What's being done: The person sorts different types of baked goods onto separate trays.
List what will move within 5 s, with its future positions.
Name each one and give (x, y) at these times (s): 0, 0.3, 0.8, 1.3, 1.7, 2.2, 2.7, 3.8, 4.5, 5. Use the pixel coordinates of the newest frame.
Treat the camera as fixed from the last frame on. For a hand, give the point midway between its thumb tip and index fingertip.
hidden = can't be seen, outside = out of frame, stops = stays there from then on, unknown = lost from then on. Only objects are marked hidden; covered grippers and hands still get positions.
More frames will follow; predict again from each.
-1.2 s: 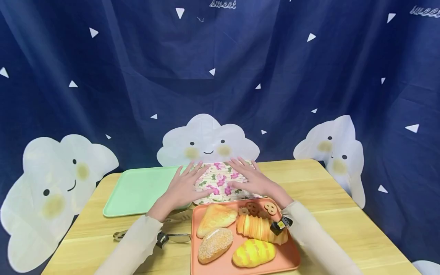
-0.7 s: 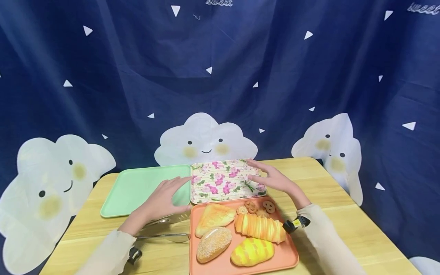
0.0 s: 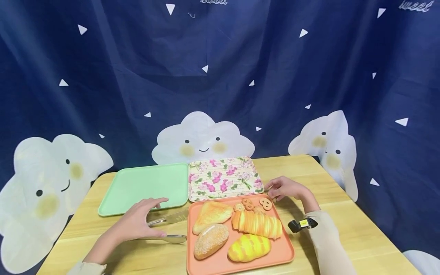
metal serving tongs: (153, 231) (152, 230) (153, 225) (162, 208) (177, 203) (181, 207) (181, 205) (154, 169) (149, 176) (132, 178)
triangular toasted bread: (210, 215) (210, 215) (210, 215) (210, 215) (210, 215) (210, 215) (212, 216) (188, 155) (176, 168) (162, 173)
left hand: (166, 217) (160, 227) (161, 225) (170, 209) (184, 205) (190, 208) (190, 206) (162, 163) (155, 171) (138, 173)

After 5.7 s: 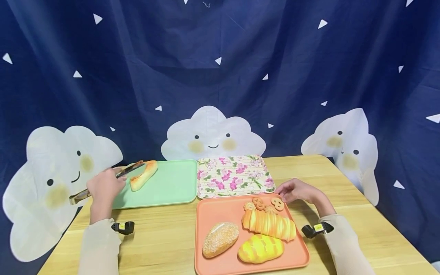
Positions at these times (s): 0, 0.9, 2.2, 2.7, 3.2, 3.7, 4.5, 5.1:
metal serving tongs: (111, 180) (136, 160) (190, 206) (192, 214) (192, 212) (191, 209) stops
oval sesame bread roll: (221, 240) (221, 240) (221, 240) (221, 240) (223, 240) (221, 237) (217, 227) (216, 225)
left hand: (120, 175) (142, 155) (195, 213) (196, 222) (197, 223) (197, 218) (194, 212) (193, 215)

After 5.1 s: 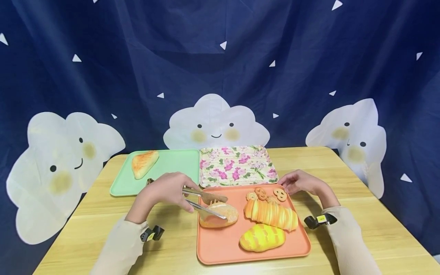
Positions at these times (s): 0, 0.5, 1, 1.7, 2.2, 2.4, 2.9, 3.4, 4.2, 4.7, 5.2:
metal serving tongs: (190, 198) (191, 196) (179, 177) (149, 158) (145, 165) (147, 167) (145, 167) (145, 167) (142, 162) (169, 159) (212, 177)
oval sesame bread roll: (219, 215) (219, 212) (217, 179) (171, 142) (165, 153) (165, 157) stops
left hand: (196, 205) (196, 203) (190, 181) (153, 154) (150, 163) (150, 167) (148, 165) (147, 165) (147, 159) (176, 157) (221, 180)

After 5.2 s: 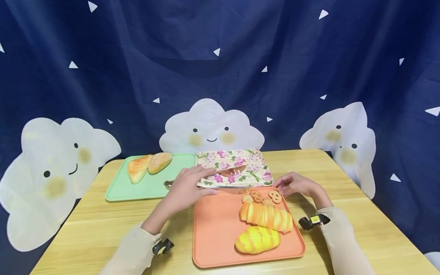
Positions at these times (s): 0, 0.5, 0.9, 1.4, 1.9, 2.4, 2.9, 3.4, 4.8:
metal serving tongs: (208, 180) (224, 194) (226, 198) (227, 202) (228, 203) (227, 203) (209, 184) (160, 155) (148, 168)
long orange striped bread: (266, 217) (266, 217) (266, 217) (266, 217) (267, 216) (268, 215) (256, 186) (206, 141) (176, 162)
left hand: (217, 182) (231, 196) (233, 200) (233, 204) (235, 208) (235, 207) (219, 186) (169, 154) (155, 167)

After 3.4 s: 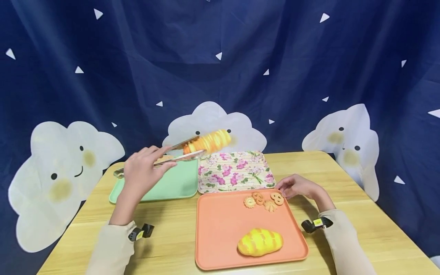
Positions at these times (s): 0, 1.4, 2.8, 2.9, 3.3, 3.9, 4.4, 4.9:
metal serving tongs: (163, 157) (152, 170) (151, 171) (151, 171) (160, 168) (203, 188) (219, 208) (223, 215)
long orange striped bread: (208, 144) (179, 164) stops
left hand: (172, 157) (158, 169) (158, 170) (158, 169) (170, 169) (213, 191) (227, 214) (230, 223)

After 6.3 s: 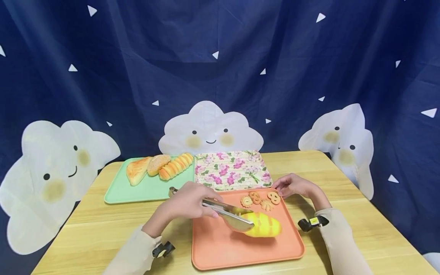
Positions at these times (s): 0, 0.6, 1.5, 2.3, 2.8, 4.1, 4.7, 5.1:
metal serving tongs: (213, 207) (169, 175) (126, 178) (125, 178) (127, 178) (128, 181) (152, 167) (188, 161)
yellow striped bun: (260, 225) (218, 171) (174, 172) (170, 181) (172, 183) stops
left hand: (219, 212) (177, 177) (137, 177) (136, 181) (138, 182) (138, 183) (161, 167) (196, 163)

